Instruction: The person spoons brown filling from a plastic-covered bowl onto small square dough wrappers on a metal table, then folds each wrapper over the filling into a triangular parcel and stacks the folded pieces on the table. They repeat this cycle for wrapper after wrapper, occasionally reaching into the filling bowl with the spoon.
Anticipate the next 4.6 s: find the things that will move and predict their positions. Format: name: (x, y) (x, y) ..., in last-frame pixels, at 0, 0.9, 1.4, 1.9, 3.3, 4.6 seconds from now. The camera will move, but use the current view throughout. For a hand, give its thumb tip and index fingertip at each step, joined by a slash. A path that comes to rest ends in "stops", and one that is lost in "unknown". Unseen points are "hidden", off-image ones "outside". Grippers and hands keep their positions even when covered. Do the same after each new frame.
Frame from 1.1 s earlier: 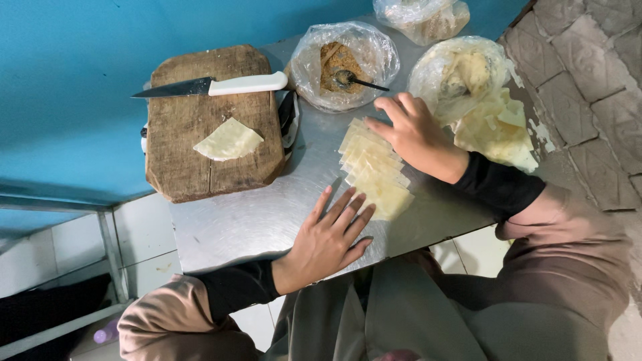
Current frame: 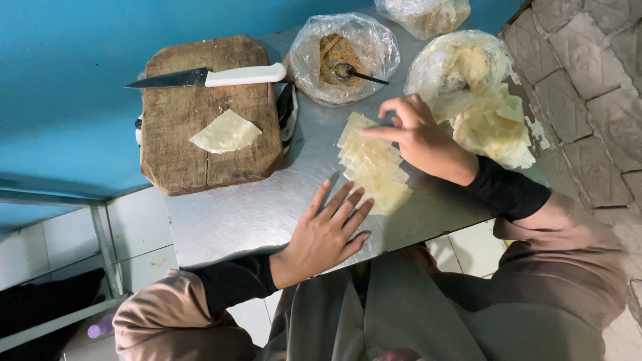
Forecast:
left hand: (368, 235)/(370, 199) (368, 235)/(370, 200) (367, 236)/(369, 200) (368, 234)/(369, 199) (369, 232)/(370, 194) (415, 95)/(416, 83)
right hand: (398, 133)/(363, 133) (382, 134)/(374, 139) (382, 136)/(371, 132) (417, 149)/(379, 140) (472, 138)/(438, 133) (470, 117)/(438, 110)

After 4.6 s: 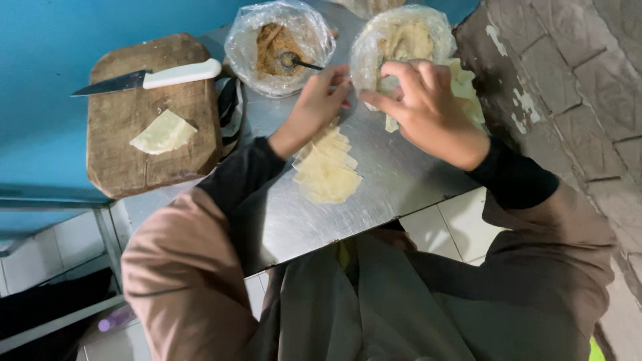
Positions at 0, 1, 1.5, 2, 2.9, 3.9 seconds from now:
left hand: (351, 80)/(354, 67) (366, 68)/(369, 55) (358, 84)/(374, 63) (359, 85)/(372, 71) (348, 109)/(361, 85) (275, 184)/(278, 168)
right hand: (399, 99)/(366, 95) (420, 82)/(379, 63) (412, 80)/(376, 69) (422, 80)/(379, 72) (421, 99)/(383, 81) (311, 65)/(300, 53)

